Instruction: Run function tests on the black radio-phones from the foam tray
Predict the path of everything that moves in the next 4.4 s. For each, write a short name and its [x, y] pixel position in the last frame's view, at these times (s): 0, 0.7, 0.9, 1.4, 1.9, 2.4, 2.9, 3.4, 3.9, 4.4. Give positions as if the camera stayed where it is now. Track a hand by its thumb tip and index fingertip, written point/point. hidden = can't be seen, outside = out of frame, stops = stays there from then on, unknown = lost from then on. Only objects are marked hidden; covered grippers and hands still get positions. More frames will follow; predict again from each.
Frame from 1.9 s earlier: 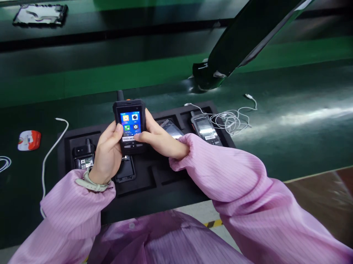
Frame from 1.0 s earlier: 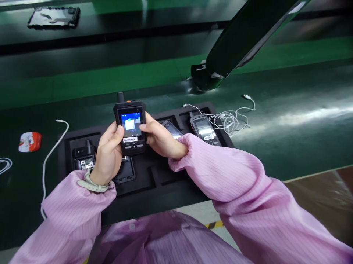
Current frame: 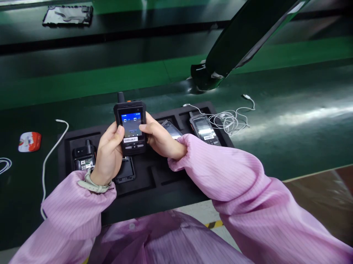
left hand: [123, 122]/[133, 118] [127, 125]/[134, 116] [127, 124]/[134, 116] [128, 125]/[135, 116] [126, 124]/[136, 119] [126, 123]/[135, 120] [127, 124]/[136, 118] [125, 124]/[134, 118] [128, 124]/[137, 122] [128, 124]/[135, 128]
right hand: [137, 127]/[125, 114] [136, 126]/[128, 115] [137, 126]/[128, 118] [137, 127]/[128, 113] [142, 117]/[126, 112] [140, 118]/[126, 110] [134, 126]/[126, 112] [138, 124]/[126, 112] [138, 119]/[126, 111] [137, 121]/[126, 111]

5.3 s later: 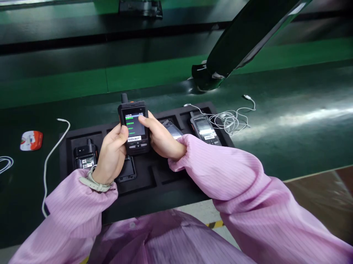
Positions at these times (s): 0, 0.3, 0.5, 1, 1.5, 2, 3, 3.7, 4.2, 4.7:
black radio-phone: [135, 128] [134, 127] [134, 127] [134, 127] [134, 128] [134, 128] [128, 125] [127, 124] [126, 123] [128, 122]
left hand: [130, 122]/[136, 129] [131, 123]/[134, 133] [132, 123]/[133, 136] [130, 123]/[132, 135] [130, 122]/[131, 137] [130, 123]/[126, 140] [125, 121]/[130, 132] [120, 120]/[131, 118] [121, 120]/[129, 115] [112, 122]/[123, 116]
right hand: [137, 116]/[127, 111] [134, 128]/[127, 111] [135, 123]/[127, 111] [135, 130]/[128, 112] [136, 127]/[127, 112] [136, 134]/[127, 112] [137, 113]/[128, 116] [135, 112]/[125, 123] [127, 125]/[124, 126] [130, 124]/[126, 125]

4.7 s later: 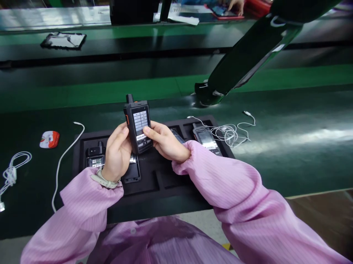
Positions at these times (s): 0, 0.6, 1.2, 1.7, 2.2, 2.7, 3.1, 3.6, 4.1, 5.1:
black radio-phone: [140, 127] [137, 129] [140, 125] [136, 128] [135, 129] [136, 131] [135, 131] [134, 130] [130, 127] [142, 136]
left hand: [126, 126]/[135, 122] [126, 129]/[133, 124] [131, 130]/[135, 121] [128, 125]/[136, 122] [140, 129]/[138, 124] [140, 131]/[137, 125] [138, 130]/[136, 124] [138, 128]/[135, 124] [132, 127]/[135, 123] [143, 136]/[145, 131]
right hand: [142, 128]/[136, 130] [140, 130]/[135, 131] [143, 127]/[137, 129] [137, 130]/[136, 129] [138, 131]/[136, 131] [137, 145]/[135, 129] [139, 145]/[134, 128] [141, 146]/[133, 128] [148, 132]/[137, 128] [152, 126]/[151, 129]

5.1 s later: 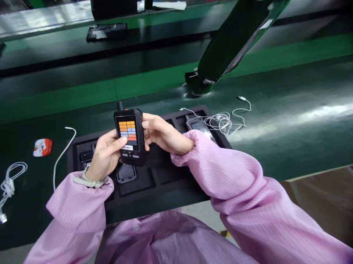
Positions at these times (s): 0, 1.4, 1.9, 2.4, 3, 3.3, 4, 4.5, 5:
black radio-phone: [130, 136] [125, 137] [126, 137] [127, 136] [130, 137] [133, 138] [126, 134] [123, 132] [124, 131]
left hand: [130, 136]/[134, 131] [124, 135]/[130, 133] [124, 135]/[130, 132] [126, 139]/[127, 128] [130, 145]/[129, 133] [132, 146]/[132, 134] [127, 134]/[126, 125] [124, 130]/[123, 124] [126, 132]/[121, 125]
right hand: [138, 125]/[139, 128] [136, 143]/[137, 132] [138, 142]/[138, 132] [141, 129]/[139, 110] [143, 131]/[138, 116] [146, 132]/[135, 121] [134, 122]/[127, 107] [130, 138]/[122, 132] [129, 149]/[119, 128]

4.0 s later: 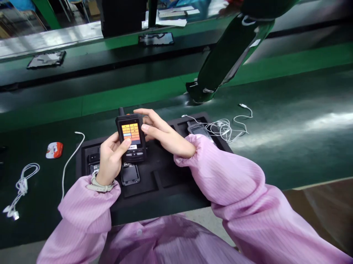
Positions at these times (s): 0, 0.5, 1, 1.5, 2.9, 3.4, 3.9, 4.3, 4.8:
left hand: [132, 138]/[132, 130] [130, 134]/[129, 129] [132, 136]/[127, 130] [133, 139]/[129, 131] [130, 135]/[129, 128] [132, 134]/[131, 131] [134, 137]/[132, 129] [125, 130]/[134, 130] [129, 134]/[135, 133]
right hand: [139, 127]/[133, 114] [135, 142]/[128, 136] [134, 152]/[125, 133] [128, 141]/[133, 114] [134, 127]/[122, 128] [132, 129]/[129, 134] [133, 134]/[133, 134] [134, 132]/[132, 131] [136, 131]/[133, 129]

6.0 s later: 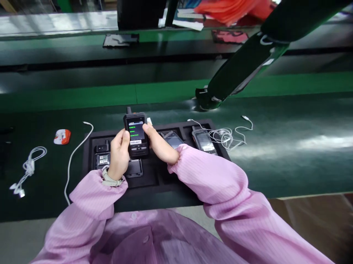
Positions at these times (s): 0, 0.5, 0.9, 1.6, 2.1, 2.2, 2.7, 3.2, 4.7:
black radio-phone: [136, 135] [65, 168] [38, 190] [64, 175] [79, 164] [79, 165] [77, 171] [86, 162] [78, 179]
left hand: [129, 129]/[135, 132] [50, 167]/[66, 165] [12, 198]/[36, 191] [44, 180]/[62, 172] [63, 160]/[77, 155] [68, 156]/[81, 158] [72, 157]/[80, 159] [76, 158]/[83, 146] [76, 175]/[80, 166]
right hand: [140, 123]/[135, 130] [66, 133]/[79, 144] [46, 173]/[44, 178] [70, 166]/[69, 159] [83, 170]/[78, 144] [80, 181]/[76, 147] [80, 191]/[73, 155] [94, 158]/[89, 150] [91, 183]/[86, 169]

